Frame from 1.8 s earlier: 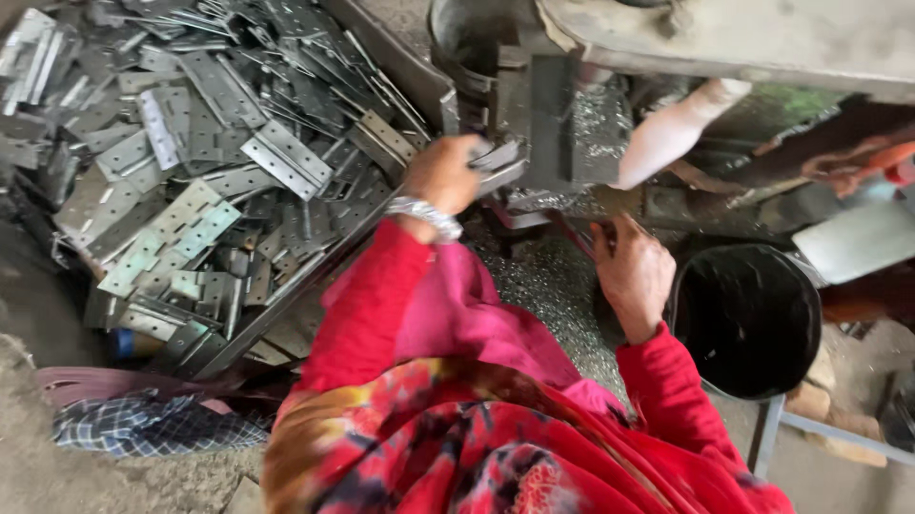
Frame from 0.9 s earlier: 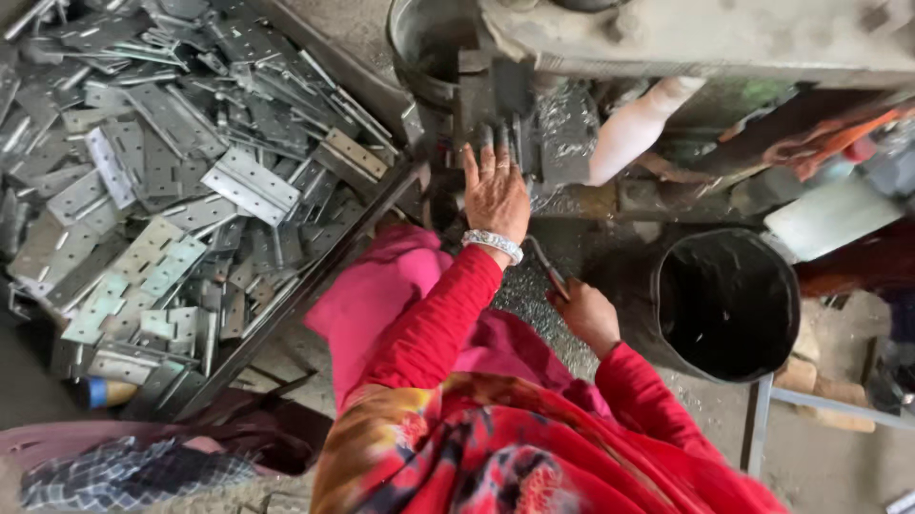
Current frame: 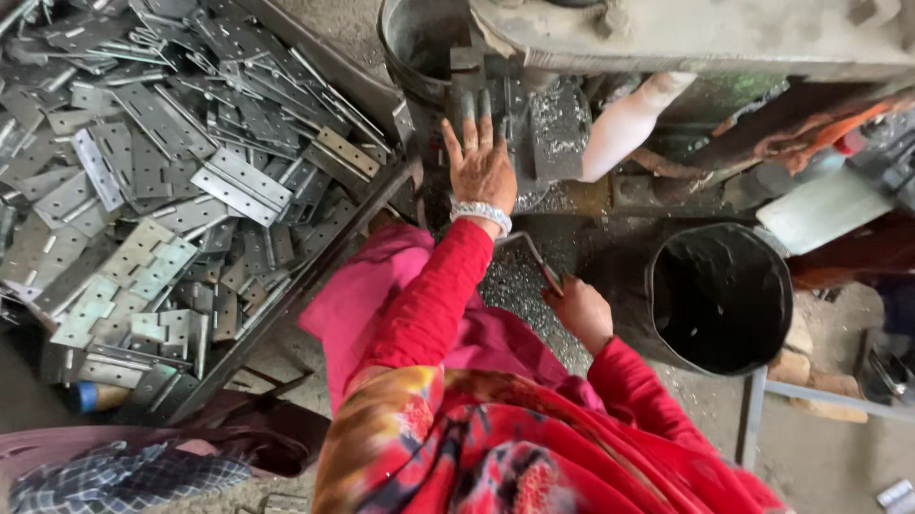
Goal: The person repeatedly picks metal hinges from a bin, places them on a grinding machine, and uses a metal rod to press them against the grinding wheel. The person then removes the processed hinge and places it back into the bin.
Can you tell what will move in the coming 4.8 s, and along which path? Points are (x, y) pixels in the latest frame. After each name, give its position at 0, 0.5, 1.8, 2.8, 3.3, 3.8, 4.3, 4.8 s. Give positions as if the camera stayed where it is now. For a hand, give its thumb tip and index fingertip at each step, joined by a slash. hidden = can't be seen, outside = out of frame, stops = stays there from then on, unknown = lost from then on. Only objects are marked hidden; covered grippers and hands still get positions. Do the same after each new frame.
bent metal lever handle: (543, 267) (534, 256) (526, 238) (531, 257) (534, 256) (529, 266) (527, 272) (528, 245)
steel hinge: (495, 109) (483, 86) hidden hidden hidden hidden hidden hidden
steel hinge: hidden hidden (486, 160) (489, 141) (489, 117) (486, 98) (481, 105) (487, 107)
left hand: (501, 152)/(493, 138) (501, 125)/(499, 107) (513, 183)/(485, 153) (502, 169)/(489, 154) (497, 157)/(489, 150) (495, 162)/(487, 145) (498, 145)/(490, 125) (348, 169)/(348, 145)
right hand: (538, 289)/(558, 283) (539, 287)/(550, 283) (540, 236)/(566, 228) (539, 281)/(560, 280) (539, 287)/(561, 288) (533, 287)/(553, 286) (528, 290)/(548, 290) (552, 237)/(570, 230)

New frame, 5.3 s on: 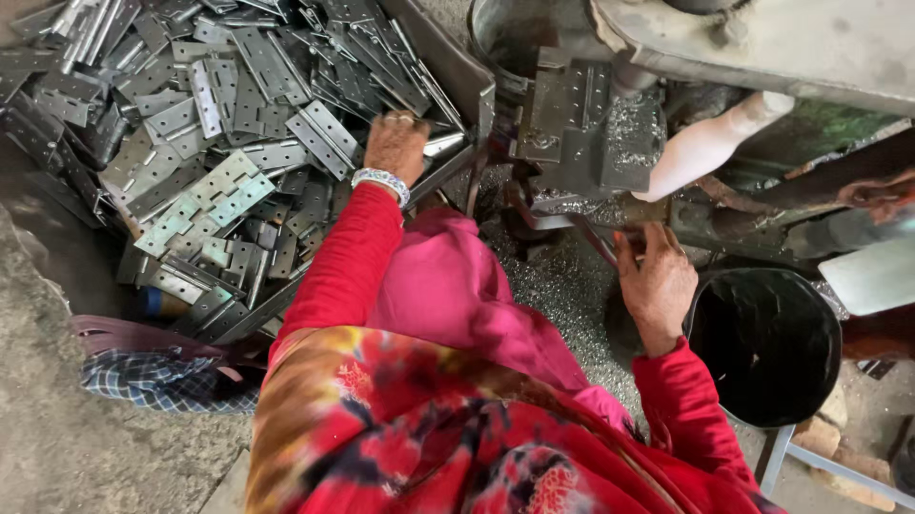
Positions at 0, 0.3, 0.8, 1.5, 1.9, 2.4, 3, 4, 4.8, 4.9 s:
bent metal lever handle: (593, 238) (599, 240) (599, 239) (584, 270) (588, 260) (590, 262) (594, 241) (595, 239) (583, 261) (594, 252)
brownish steel hinge: (436, 144) (443, 144) (582, 152) (576, 143) (584, 127) (588, 106) hidden hidden hidden hidden
steel hinge: hidden hidden hidden hidden hidden hidden (571, 154) (576, 134) (575, 129) (581, 121)
left hand: (415, 146)/(418, 123) (417, 148)/(422, 121) (575, 199)/(568, 183) (565, 184)/(566, 163) (574, 163)/(568, 146) (572, 150)/(571, 126) (549, 188)/(560, 149) (583, 164)/(570, 137) (585, 172)/(570, 151) (587, 167)/(569, 147)
right hand: (620, 234)/(635, 232) (617, 235)/(633, 230) (612, 235)/(629, 230) (587, 284)/(606, 287) (584, 286)/(605, 290) (587, 281)/(610, 284) (613, 230)/(640, 216) (606, 244)/(633, 233) (579, 285)/(600, 293) (595, 273)/(618, 280)

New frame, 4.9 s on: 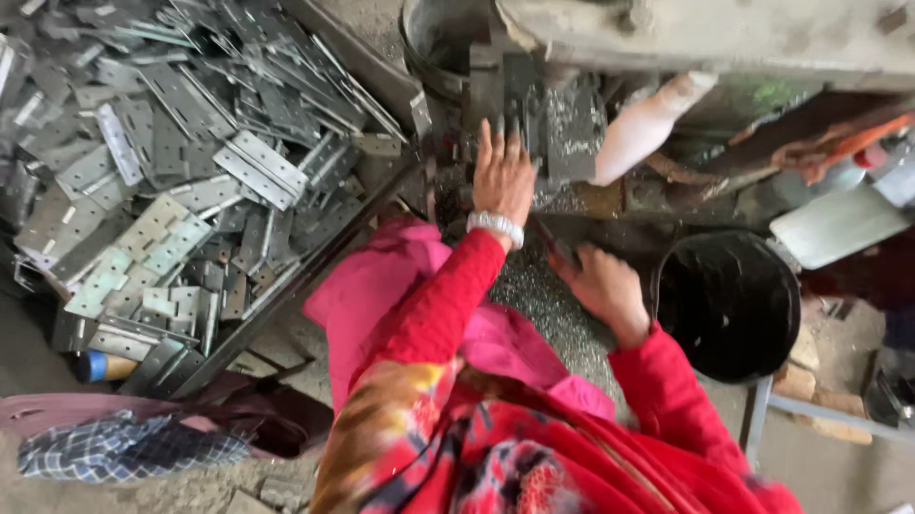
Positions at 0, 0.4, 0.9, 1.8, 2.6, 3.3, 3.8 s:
bent metal lever handle: (553, 244) (549, 257) (546, 255) (559, 225) (554, 222) stops
steel hinge: (520, 117) (519, 104) (517, 105) (529, 90) stops
steel hinge: hidden hidden hidden hidden (380, 120) (558, 185) (568, 204)
left hand: (535, 161)/(515, 142) (527, 154)/(511, 134) (526, 152)/(510, 129) (383, 122)/(391, 101) (374, 128)/(380, 101) (551, 175)/(563, 164) (576, 207)/(576, 197)
right hand: (557, 265)/(581, 269) (555, 283)/(574, 282) (551, 283)/(576, 284) (580, 215)/(597, 209) (568, 226)/(584, 221) (578, 242)/(556, 229) (584, 228)/(566, 222)

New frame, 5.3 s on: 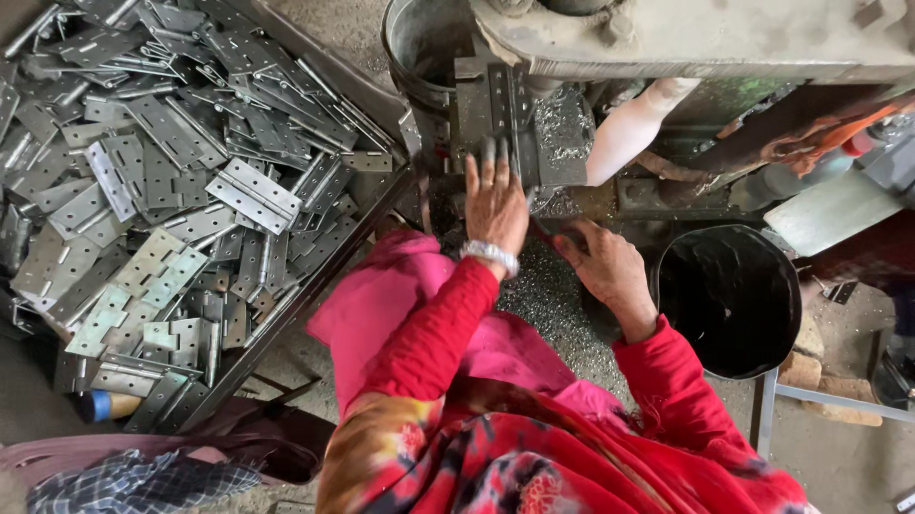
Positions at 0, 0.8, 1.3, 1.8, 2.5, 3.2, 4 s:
bent metal lever handle: (546, 236) (550, 257) (549, 255) (540, 258) (554, 248) (545, 231) (536, 253)
steel hinge: (510, 160) (507, 148) (505, 126) (498, 112) hidden hidden hidden
steel hinge: hidden hidden hidden hidden (513, 186) (504, 151) (503, 145)
left hand: (532, 190)/(505, 173) (524, 173)/(506, 159) (515, 160)/(504, 140) (509, 144)/(501, 130) (512, 185)/(504, 172) (502, 191)/(502, 158) (516, 178)/(498, 154)
right hand: (556, 238)/(568, 226) (561, 282)/(583, 281) (559, 286)/(580, 285) (558, 282)/(573, 286) (567, 226)/(581, 220) (563, 230)/(585, 223) (547, 290)/(567, 287)

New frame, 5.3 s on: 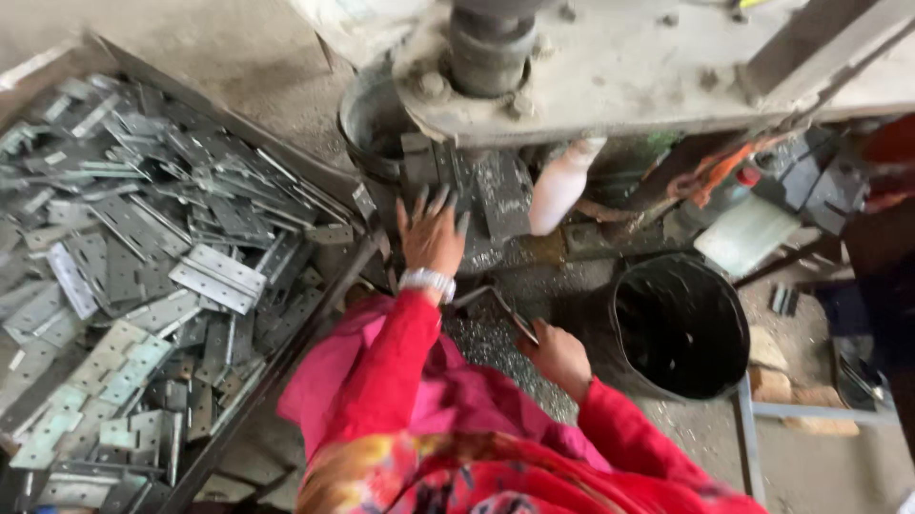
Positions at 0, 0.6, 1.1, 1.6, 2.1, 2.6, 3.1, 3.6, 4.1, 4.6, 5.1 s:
bent metal lever handle: (510, 311) (509, 278) (506, 283) (512, 283) (509, 282) (506, 281) stops
left hand: (464, 216)/(451, 195) (348, 250)/(339, 226) (347, 233)/(321, 190) (353, 231)/(347, 209) (342, 231)/(318, 211) (333, 238)/(323, 226) (336, 239)/(333, 230) (334, 245)/(334, 230) (350, 247)/(342, 226) (355, 246)/(342, 222) (354, 243)/(339, 217)
right hand: (518, 342)/(537, 335) (527, 281)/(541, 285) (529, 278)/(545, 284) (538, 277)/(550, 279) (537, 274)/(549, 278) (535, 275)/(546, 279) (535, 277)/(546, 280) (534, 277)/(544, 278) (532, 279)/(543, 280) (529, 278)/(541, 282) (525, 284)/(540, 289)

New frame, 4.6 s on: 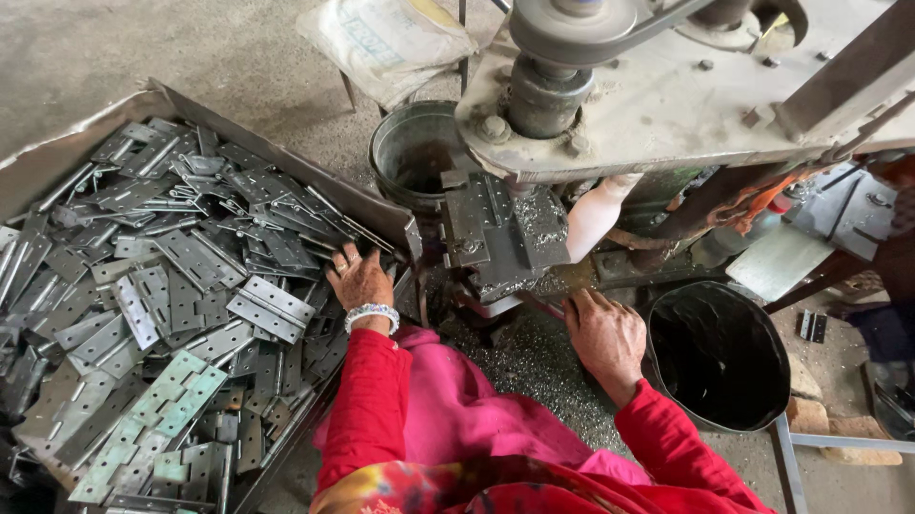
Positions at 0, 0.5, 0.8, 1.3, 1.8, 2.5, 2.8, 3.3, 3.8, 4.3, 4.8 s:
dark steel hinge: hidden hidden hidden hidden hidden hidden hidden hidden (365, 241) (309, 242) (313, 227)
left hand: (386, 274)/(372, 251) (384, 270)/(369, 246) (375, 269)/(368, 249) (386, 267)/(371, 249) (380, 251)/(344, 245) (377, 257)/(358, 256) (376, 250)/(370, 259) (381, 244)/(373, 253) (382, 240)/(372, 252) (324, 254)/(302, 241) (337, 240)/(306, 232)
right hand: (566, 302)/(577, 305) (562, 307)/(576, 312) (562, 306)/(576, 311) (557, 308)/(570, 309) (556, 309)/(568, 311) (559, 308)/(567, 299) (563, 311)/(577, 316) (567, 317)/(576, 313) (566, 316)/(578, 316) (562, 314)/(571, 309) (555, 317)/(570, 318)

